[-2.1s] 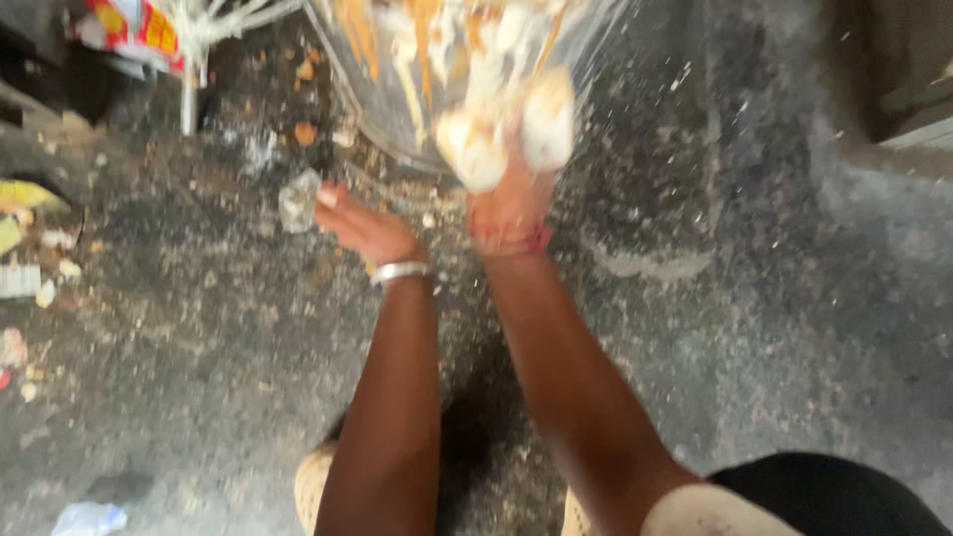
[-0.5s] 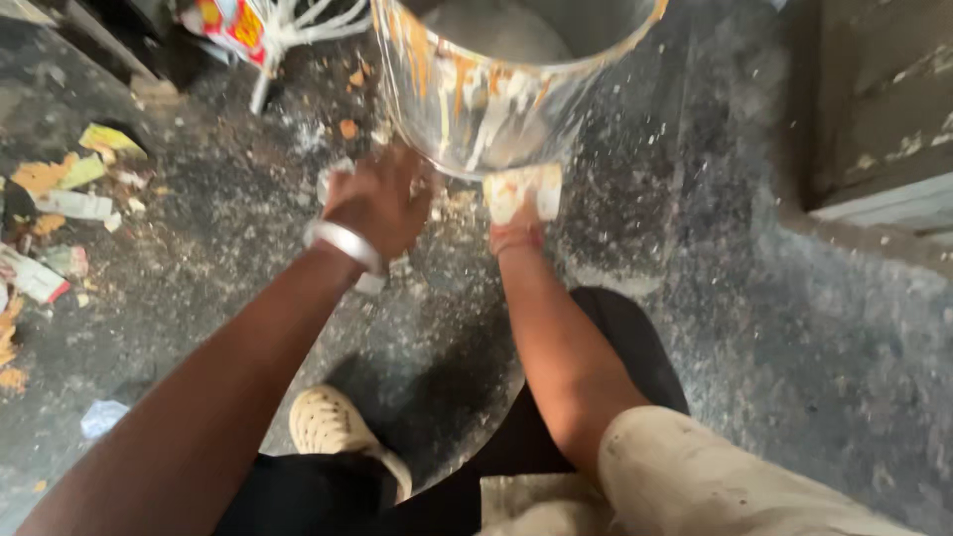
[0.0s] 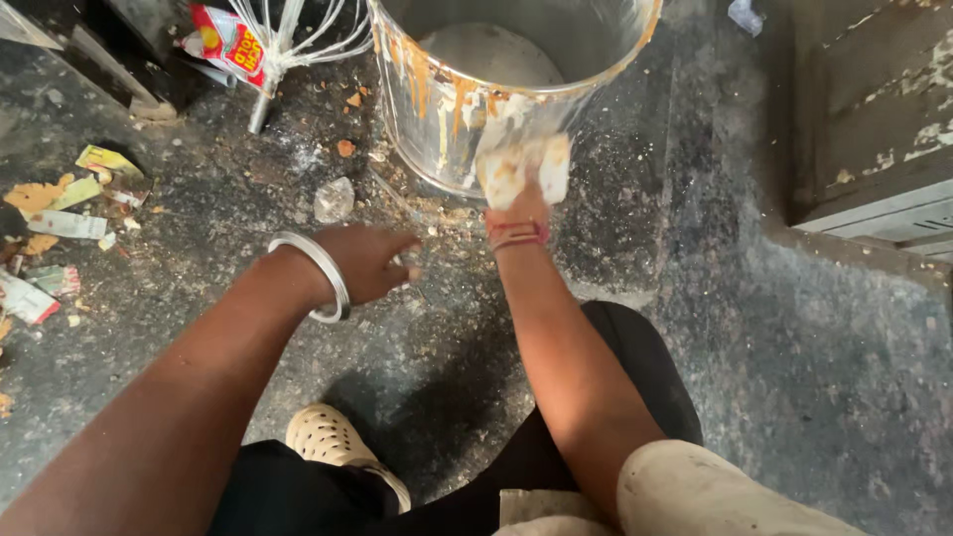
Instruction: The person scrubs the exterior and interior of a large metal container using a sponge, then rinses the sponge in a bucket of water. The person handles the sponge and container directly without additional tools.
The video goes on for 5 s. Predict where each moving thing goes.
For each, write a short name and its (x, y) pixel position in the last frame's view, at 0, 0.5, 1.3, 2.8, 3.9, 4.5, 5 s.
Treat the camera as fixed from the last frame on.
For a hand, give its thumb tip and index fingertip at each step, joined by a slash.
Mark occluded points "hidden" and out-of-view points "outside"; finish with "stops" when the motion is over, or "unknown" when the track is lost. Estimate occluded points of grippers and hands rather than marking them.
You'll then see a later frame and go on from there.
white plastic dough scraper: (524, 170) (510, 160) (469, 205) (482, 196) (531, 124) (502, 122) (514, 126)
left hand: (411, 271)/(415, 241) (394, 280)/(391, 246) (381, 284)/(378, 251) (385, 304)/(380, 266) (416, 290)/(414, 253) (421, 282)/(421, 246) (423, 280)/(420, 244)
right hand: (547, 133)/(532, 129) (514, 144)/(505, 127) (477, 174)/(469, 163) (493, 150)/(482, 139) (549, 109)/(538, 96) (518, 121)/(507, 110) (519, 133)/(504, 126)

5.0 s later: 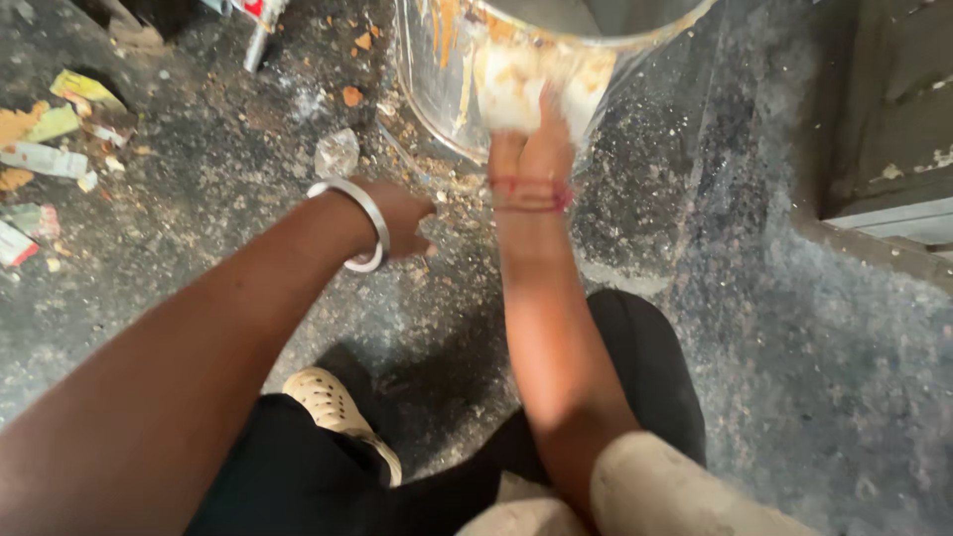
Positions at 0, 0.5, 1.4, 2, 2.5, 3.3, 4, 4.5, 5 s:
white plastic dough scraper: (543, 86) (541, 85) (719, 77) (671, 74) (622, 88) (540, 112) (471, 149) (464, 142) (423, 164)
left hand: (431, 253)/(430, 213) (410, 259)/(413, 219) (415, 240)/(409, 202) (390, 241)/(387, 200) (392, 243)/(388, 205) (419, 241)/(417, 204) (401, 237)/(376, 217) (352, 175)/(407, 160) (404, 156)/(405, 146)
right hand: (549, 95)/(532, 85) (527, 81)/(531, 74) (732, 78)/(756, 58) (685, 70)/(701, 48) (637, 83)/(660, 71) (533, 123)/(541, 106) (470, 150)/(460, 137) (468, 159)/(462, 149) (485, 194)/(481, 199)

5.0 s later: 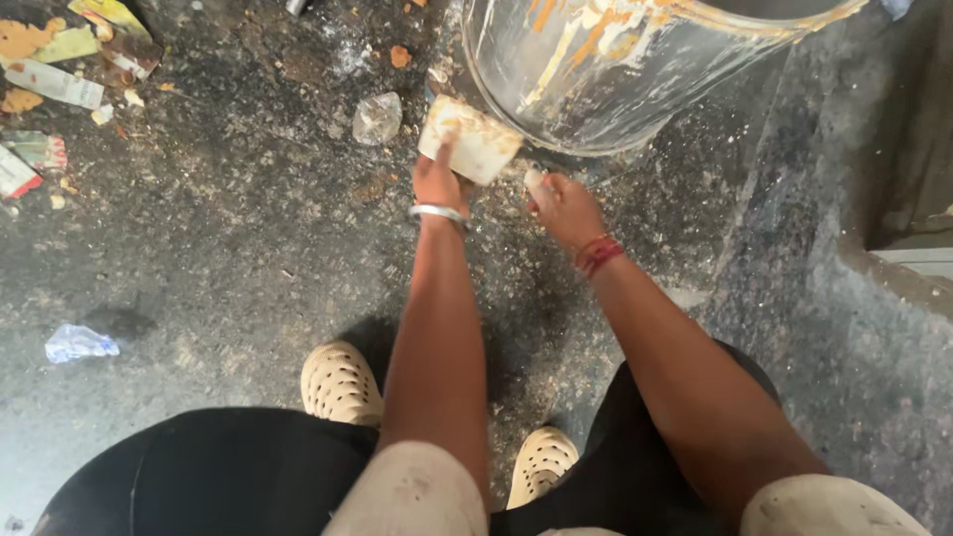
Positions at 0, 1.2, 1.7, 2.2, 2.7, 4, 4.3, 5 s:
white plastic dough scraper: (471, 140) (517, 111) (540, 100) (552, 50) (542, 75) (655, 79) outside (510, 73)
left hand: (452, 129)/(453, 118) (499, 100)/(485, 91) (521, 93)/(506, 87) (531, 49)/(513, 44) (522, 73)/(505, 67) (620, 67)/(608, 91) outside (501, 58)/(491, 39)
right hand: (536, 181)/(528, 186) (535, 244)/(534, 233) (616, 174)/(616, 169) (607, 190)/(608, 177) (609, 195)/(608, 180) (670, 166)/(674, 170) (650, 168)/(650, 166) (606, 187)/(606, 181)

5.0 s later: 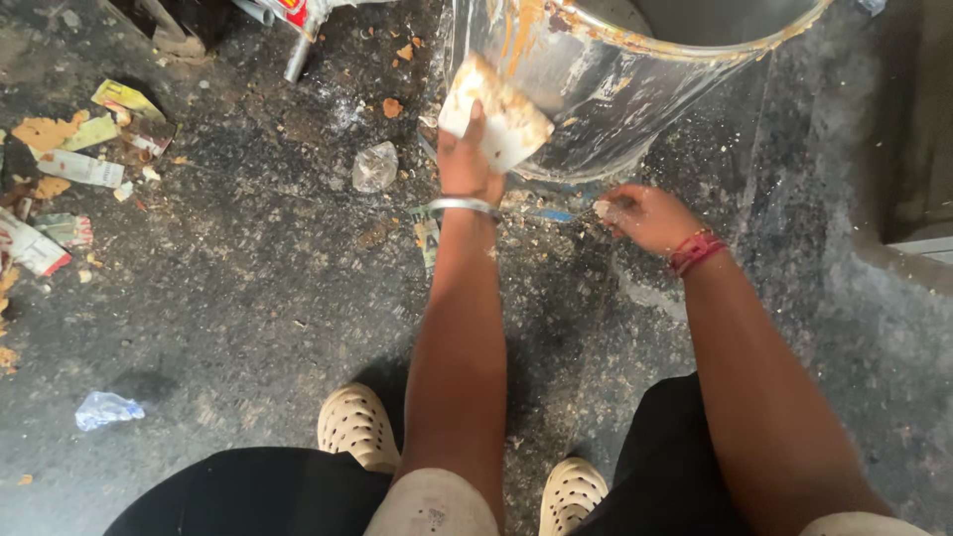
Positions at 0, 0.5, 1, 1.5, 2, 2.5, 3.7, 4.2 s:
white plastic dough scraper: (494, 113) (477, 114) (472, 80) (477, 41) (491, 34) (459, 127) outside outside
left hand: (484, 101)/(474, 84) (465, 97)/(451, 78) (460, 68)/(441, 51) (464, 21)/(449, 11) (475, 26)/(458, 11) (460, 112)/(443, 108) outside outside
right hand: (602, 210)/(602, 203) (591, 210)/(588, 205) (586, 231)/(578, 218) (577, 251)/(566, 234) (572, 273)/(561, 246) (523, 249)/(511, 230) (511, 254)/(503, 238) (498, 244)/(475, 231)

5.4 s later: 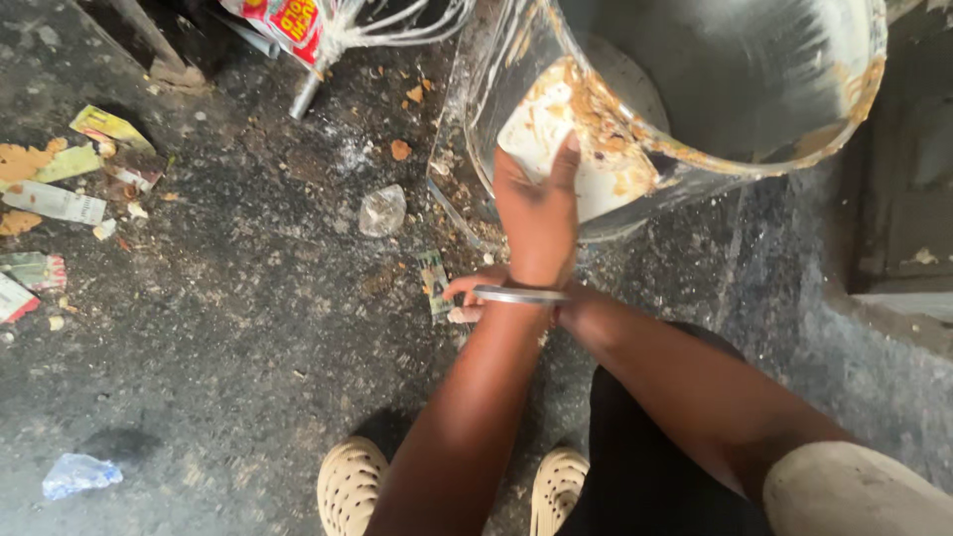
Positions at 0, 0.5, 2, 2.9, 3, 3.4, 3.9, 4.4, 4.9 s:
white plastic dough scraper: (575, 141) (643, 212) (441, 150) (479, 140) (446, 175) (420, 182) (470, 148) (477, 128) (523, 36)
left hand: (574, 144)/(546, 122) (645, 218)/(622, 192) (450, 147)/(415, 118) (476, 137)/(439, 102) (448, 171)/(399, 143) (420, 170)/(375, 150) (468, 139)/(463, 122) (478, 116)/(467, 103) (505, 37)/(493, 7)
right hand: (456, 318)/(442, 303) (441, 341)/(436, 319) (508, 342)/(497, 316) (489, 359)/(478, 329) (474, 388)/(464, 353) (411, 363)/(421, 330) (463, 302)/(456, 270) (420, 298)/(415, 263) (413, 287)/(392, 248)

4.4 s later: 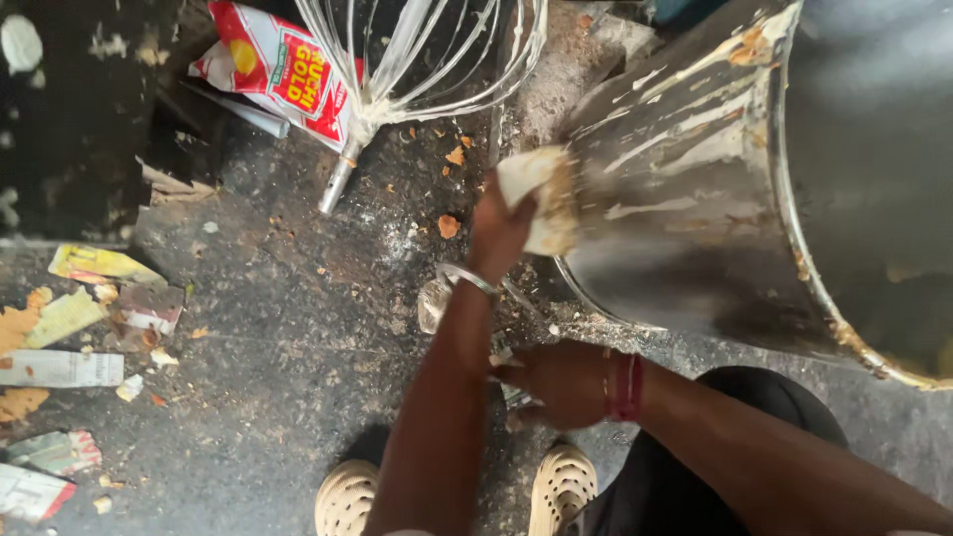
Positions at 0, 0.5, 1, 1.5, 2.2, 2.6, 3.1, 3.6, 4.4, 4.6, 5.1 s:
white plastic dough scraper: (538, 199) (614, 121) (653, 117) (585, 185) (644, 172) (600, 187) (670, 175) (536, 150) outside (624, 80) (623, 81)
left hand: (543, 191)/(521, 167) (594, 126)/(572, 82) (628, 126)/(593, 70) (576, 200)/(542, 162) (616, 193)/(576, 152) (592, 196)/(558, 163) (656, 184)/(582, 132) (538, 134)/(513, 108) outside (630, 56)/(617, 15) (635, 55)/(620, 17)
right hand: (517, 421)/(493, 367) (513, 417)/(472, 363) (507, 412)/(470, 376) (520, 454)/(482, 413) (533, 437)/(514, 398) (522, 427)/(500, 391) (518, 437)/(503, 406) (551, 475)/(523, 453) (562, 454)/(525, 421) (558, 436)/(524, 403) (548, 428)/(511, 400)

